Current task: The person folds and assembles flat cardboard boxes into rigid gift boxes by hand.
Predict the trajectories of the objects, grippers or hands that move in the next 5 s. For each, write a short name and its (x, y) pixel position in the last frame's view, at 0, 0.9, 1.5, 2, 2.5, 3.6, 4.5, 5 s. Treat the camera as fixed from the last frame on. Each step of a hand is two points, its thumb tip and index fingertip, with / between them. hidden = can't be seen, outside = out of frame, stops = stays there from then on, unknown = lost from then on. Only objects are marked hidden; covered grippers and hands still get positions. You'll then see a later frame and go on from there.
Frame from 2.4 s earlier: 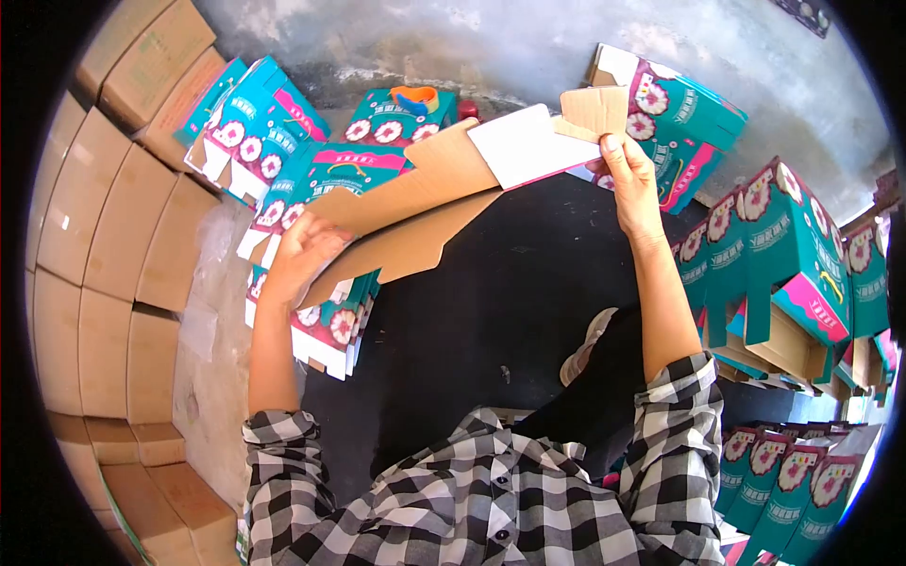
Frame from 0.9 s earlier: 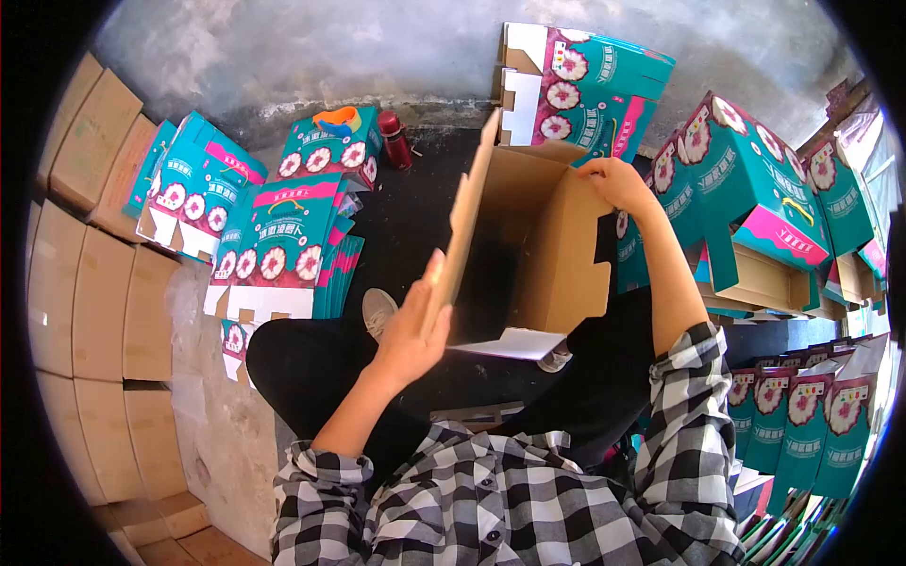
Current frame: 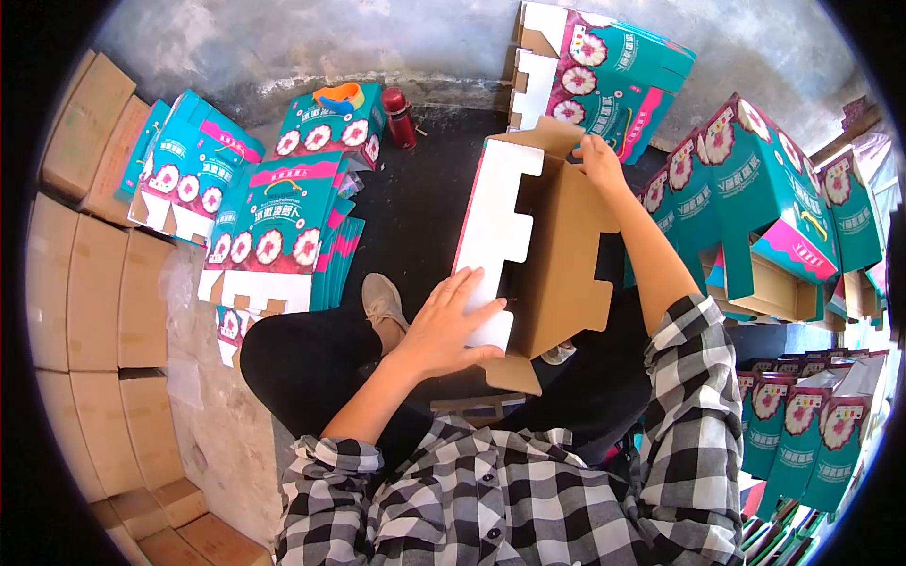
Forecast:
teal and pink gift box: (535, 255) (535, 263) (494, 248) (491, 249) (488, 251) (493, 262) stops
left hand: (500, 353)/(500, 301) (538, 367)/(538, 328) (441, 292)/(439, 262) (480, 312)/(461, 277) (381, 261)/(377, 248) (360, 280)/(389, 268) (433, 284)/(415, 274) (424, 286)/(418, 275)
right hand: (576, 138)/(577, 139) (566, 205)/(587, 181) (578, 210)/(588, 202) (542, 281)/(540, 248) (582, 183)/(586, 186) (595, 189)/(562, 198) (548, 243)/(552, 236) (543, 208)/(553, 216)

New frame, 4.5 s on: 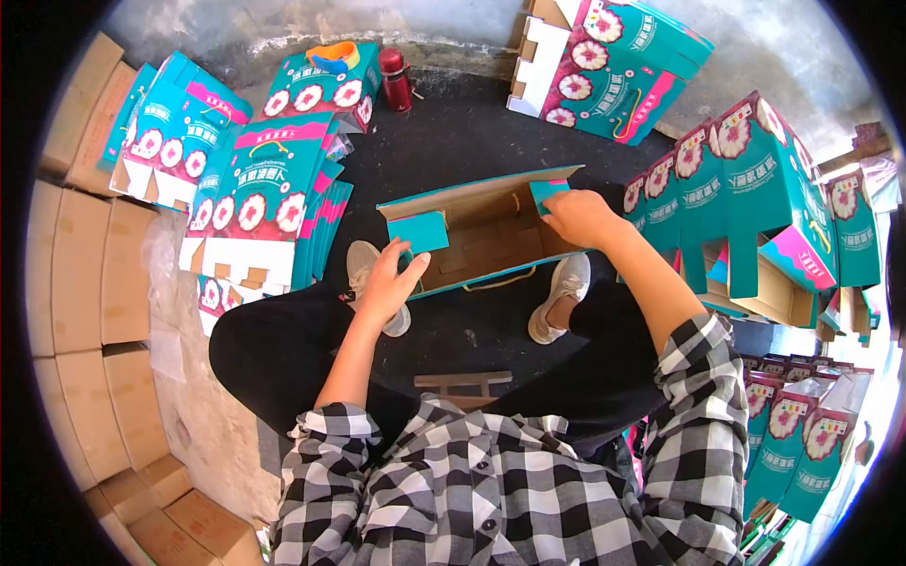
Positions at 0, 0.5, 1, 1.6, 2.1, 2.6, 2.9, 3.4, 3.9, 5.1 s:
teal and pink gift box: (484, 235) (489, 236) (490, 240) (483, 241) (485, 242) (487, 240) (492, 233) (483, 208) (739, 131) (825, 167)
left hand: (425, 257)/(406, 245) (415, 259)/(409, 247) (387, 257)/(393, 241) (384, 245)/(402, 245) (424, 274)/(408, 248) (423, 272)/(412, 251) (391, 249)/(403, 255) (427, 260)/(419, 245) (664, 220)/(657, 168) (527, 215)/(540, 164)
right hand: (549, 221)/(554, 213) (547, 182)/(555, 192) (559, 220)/(562, 184) (543, 227)/(534, 181) (545, 223)/(542, 178) (561, 279)/(558, 240) (559, 226)/(577, 166) (561, 193)/(580, 174) (866, 316)/(867, 289) (812, 297)/(826, 278)

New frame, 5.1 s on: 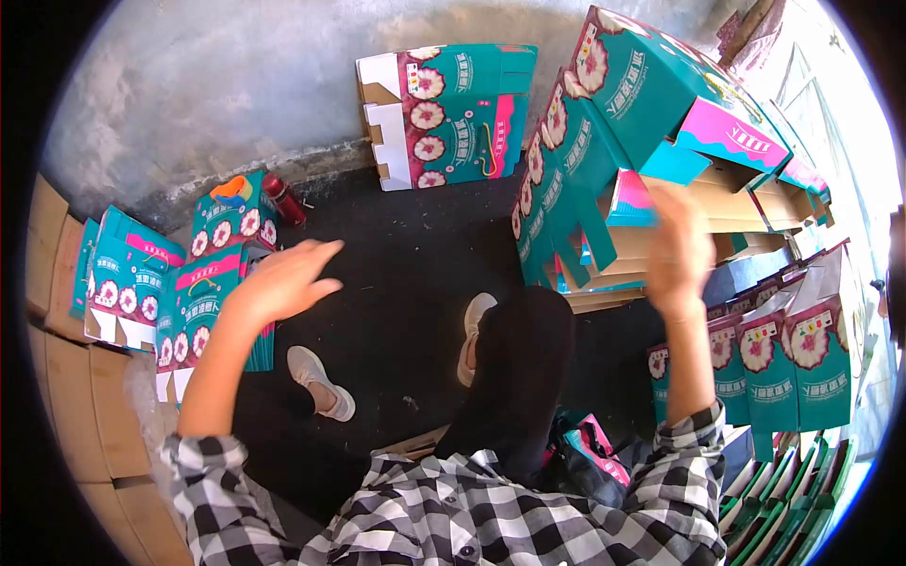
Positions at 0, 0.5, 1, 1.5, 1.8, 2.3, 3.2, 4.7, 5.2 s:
teal and pink gift box: (201, 317) (201, 317) (201, 317) (201, 317) (201, 317) (201, 317) (197, 330) (290, 307) (341, 278)
left hand: (333, 287)/(336, 246) (247, 359)/(243, 340) (239, 359)/(237, 343) (244, 377)/(247, 357) outside/(212, 547) (245, 374)/(245, 373) (228, 384)/(239, 378) (194, 309)/(198, 295) (342, 339)/(286, 268)
right hand: (658, 223)/(656, 193) (538, 200)/(561, 181) (566, 200)/(583, 182) (464, 251)/(462, 227) (408, 311)/(400, 291) (430, 295)/(426, 277) (409, 302)/(403, 284) (364, 316)/(356, 276) (344, 256)/(347, 272)

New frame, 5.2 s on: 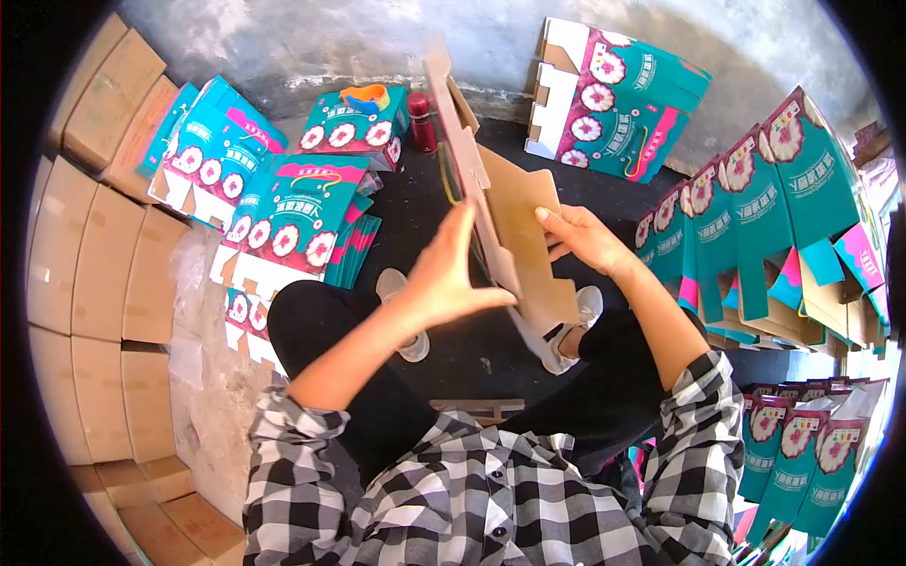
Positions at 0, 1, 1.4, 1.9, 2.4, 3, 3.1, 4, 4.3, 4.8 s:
teal and pink gift box: (507, 226) (551, 255) (550, 254) (548, 253) (535, 256) (496, 251) (495, 252) (501, 258) (503, 285) (484, 208)
left hand: (506, 292)/(472, 195) (494, 347)/(515, 294) (520, 362)/(521, 313) (529, 333)/(532, 301) (534, 351)/(537, 323) (454, 290)/(450, 262) (472, 301)/(464, 271) (380, 240)/(405, 254) (401, 264)/(423, 277) (342, 242)/(381, 230)
right hand: (541, 209)/(524, 224) (600, 191)/(603, 210) (598, 195)/(601, 214) (601, 198)/(596, 212) (627, 171)/(618, 174) (563, 256)/(567, 220) (562, 284)/(550, 240) (610, 210)/(591, 233) (590, 238)/(576, 258) (627, 195)/(598, 193)

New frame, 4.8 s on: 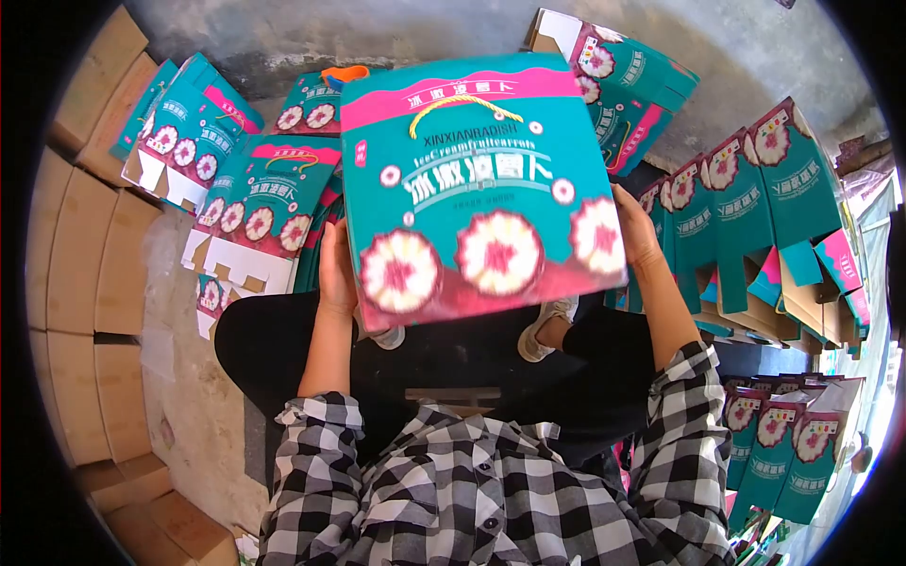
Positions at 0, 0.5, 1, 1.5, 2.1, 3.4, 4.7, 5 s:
teal and pink gift box: (478, 191) (488, 262) (489, 262) (489, 263) (489, 267) (481, 274) (480, 261) (484, 225)
left hand: (326, 223)/(366, 212) (366, 245)/(399, 240) (408, 253)/(404, 249) (425, 264)/(409, 254) (406, 260)/(402, 256) (424, 290)/(406, 252) (426, 282)/(415, 284) (428, 270)/(419, 257)
right hand: (617, 186)/(587, 183) (583, 212)/(562, 224) (550, 246)/(556, 234) (567, 195)/(561, 224) (556, 222)/(563, 216) (537, 262)/(537, 219) (541, 248)/(552, 238) (571, 210)/(576, 186)

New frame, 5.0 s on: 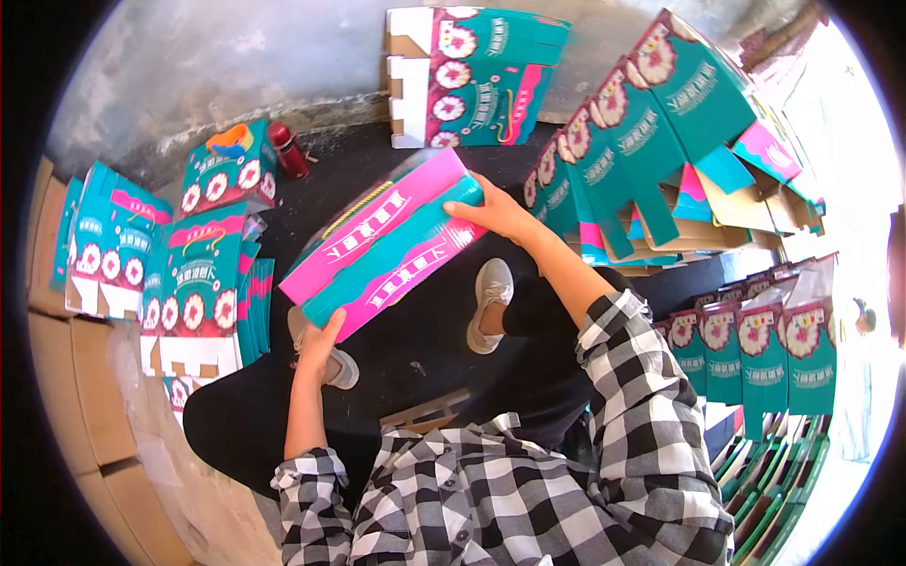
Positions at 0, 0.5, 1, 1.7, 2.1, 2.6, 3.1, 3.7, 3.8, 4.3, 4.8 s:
teal and pink gift box: (705, 96) (705, 96) (705, 96) (705, 96) (732, 147) (731, 134) (732, 141) (746, 151) (749, 154) hidden hidden
teal and pink gift box: (385, 243) (419, 174) (434, 217) (420, 246) stops
stack of assembled teal gift boxes: (616, 177) (616, 177) (616, 177) (616, 177) (625, 197) (623, 187) (627, 184) (642, 190) (646, 189) (678, 198) (670, 186)
left hand: (340, 308)/(332, 297) (357, 291)/(344, 270) (386, 278)/(370, 259) (385, 304)/(356, 285) (389, 289)/(366, 264) (544, 339)/(543, 281) (568, 353)/(581, 300) (580, 344)/(596, 304) (580, 342)/(597, 308) (584, 326)/(607, 310) (345, 260)/(316, 260)
right hand: (449, 205)/(454, 177) (560, 158)/(565, 113) (534, 177)/(529, 165) (527, 207)/(537, 208) (561, 208)/(567, 211) (529, 219)/(535, 225) (555, 217)/(554, 223) (586, 208)/(571, 223) (595, 209)/(579, 223) (637, 207)/(626, 221) (585, 203)/(579, 213)

